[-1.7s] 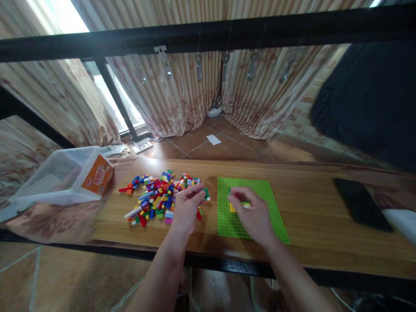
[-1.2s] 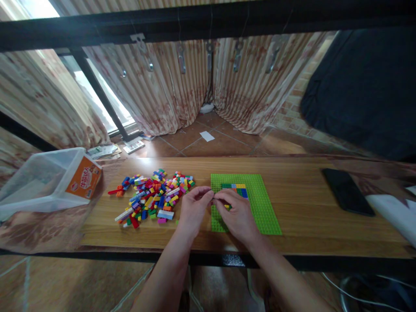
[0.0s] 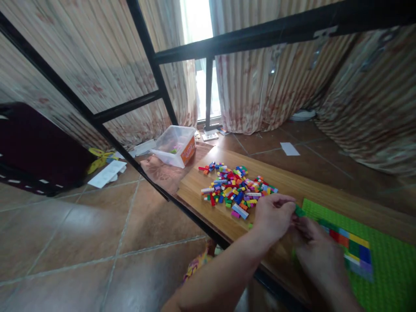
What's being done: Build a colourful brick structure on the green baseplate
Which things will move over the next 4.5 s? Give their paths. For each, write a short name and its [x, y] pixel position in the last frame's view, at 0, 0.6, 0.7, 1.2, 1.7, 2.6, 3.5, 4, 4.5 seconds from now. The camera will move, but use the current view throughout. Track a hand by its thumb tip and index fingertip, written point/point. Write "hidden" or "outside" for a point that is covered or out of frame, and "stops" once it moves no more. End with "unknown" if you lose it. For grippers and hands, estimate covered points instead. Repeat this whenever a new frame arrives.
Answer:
dark green brick: [300, 211] [377, 227] [393, 234] [339, 221] [326, 222] [328, 221] [325, 221] [325, 221] [326, 225]
left hand: [297, 205]/[299, 202] [314, 220]/[321, 218] [317, 225]/[326, 225] [318, 229]/[320, 214] [319, 230]/[318, 211] [316, 230]/[318, 211] [319, 233]/[318, 212] [319, 232]/[317, 211] [325, 237]/[331, 206]
right hand: [292, 227]/[291, 221] [383, 236]/[373, 227] [399, 242]/[389, 233] [353, 226]/[343, 223] [332, 228]/[327, 224] [332, 227]/[329, 217] [328, 227]/[325, 219] [328, 226]/[324, 217] [375, 229]/[361, 221]

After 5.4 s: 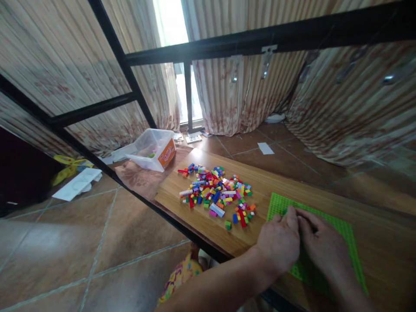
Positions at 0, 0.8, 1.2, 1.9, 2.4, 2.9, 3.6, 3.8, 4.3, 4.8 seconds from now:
long light blue brick: hidden hidden hidden hidden hidden hidden [266, 196] [290, 209] [291, 213] [309, 212]
small dark blue brick: hidden hidden hidden hidden hidden hidden [257, 189] [279, 202] [276, 212] hidden
left hand: [295, 231]/[291, 207] [253, 188]/[257, 177] [192, 167]/[189, 158] [201, 172]/[200, 165] [201, 172]/[204, 165] [200, 177]/[205, 172] [264, 195]/[258, 182] [291, 210]/[287, 197] [276, 217]/[286, 214] [281, 218]/[281, 213]
right hand: [300, 217]/[293, 213] [296, 217]/[294, 213] [295, 218]/[291, 213] [296, 217]/[291, 212] [296, 217]/[290, 212] [296, 218]/[289, 211] [295, 216]/[288, 204] [291, 220]/[285, 207] [298, 219]/[286, 215] [316, 217]/[306, 213]

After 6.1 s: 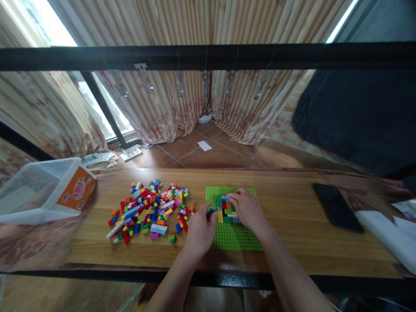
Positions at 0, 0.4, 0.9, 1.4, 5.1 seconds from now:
small dark blue brick: [211, 212] [209, 205] [213, 209] [222, 221] hidden
left hand: [214, 212]/[213, 206] [208, 210]/[212, 202] [213, 213]/[214, 204] [220, 222]/[221, 207] unknown
right hand: [230, 197]/[225, 198] [233, 197]/[229, 189] [234, 197]/[227, 193] [233, 199]/[223, 197] [342, 193]/[351, 194]

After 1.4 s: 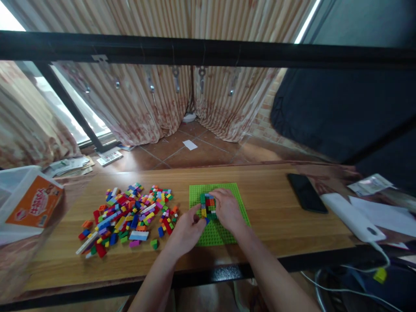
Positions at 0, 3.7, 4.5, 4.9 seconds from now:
small dark blue brick: [206, 220] hidden [207, 209] [205, 210]
right hand: [216, 197]/[206, 196] [308, 182]/[316, 182] [209, 213]/[200, 204] [206, 214]/[200, 209]

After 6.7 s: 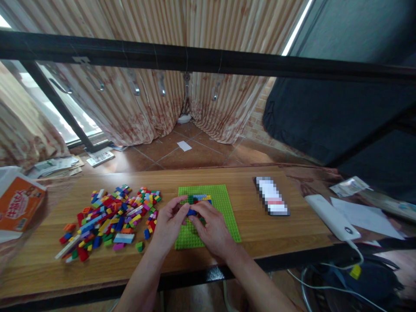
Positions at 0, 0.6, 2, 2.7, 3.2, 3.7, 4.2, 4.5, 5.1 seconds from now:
small dark blue brick: [192, 212] [192, 213] [213, 197] [214, 197] [209, 199] stops
left hand: [191, 205]/[189, 199] [192, 205]/[190, 200] [184, 207]/[184, 201] [190, 213]/[189, 202] [190, 214]/[190, 203] [191, 215]/[191, 205] [191, 215]/[192, 206] [191, 218]/[192, 206] [182, 213]/[185, 203]
right hand: [191, 217]/[185, 212] [191, 217]/[186, 213] [216, 200]/[212, 196] [216, 200]/[215, 196] [209, 203]/[209, 195] [211, 201]/[208, 195] [210, 202]/[208, 198] [211, 202]/[208, 199] [211, 203]/[211, 193]

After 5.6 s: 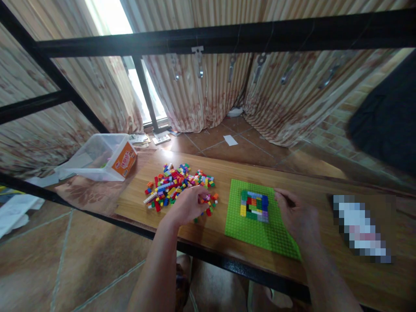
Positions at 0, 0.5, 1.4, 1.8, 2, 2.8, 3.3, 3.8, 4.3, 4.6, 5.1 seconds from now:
small red brick: hidden hidden [235, 202] [256, 198] [258, 198] [248, 199] [248, 203] [248, 205] [249, 201] stops
left hand: [205, 205]/[209, 200] [208, 213]/[212, 200] [238, 211]/[240, 188] [242, 213]/[242, 192] [242, 213]/[239, 193] [243, 215]/[242, 193] [243, 217]/[243, 195] [244, 221]/[251, 206] stops
right hand: [277, 195]/[272, 192] [267, 194]/[262, 192] [239, 206]/[233, 202] [259, 202]/[253, 199] [261, 202]/[258, 199] [253, 198]/[248, 195] [252, 200]/[247, 195] [251, 199]/[246, 195] [256, 198]/[249, 194] stops

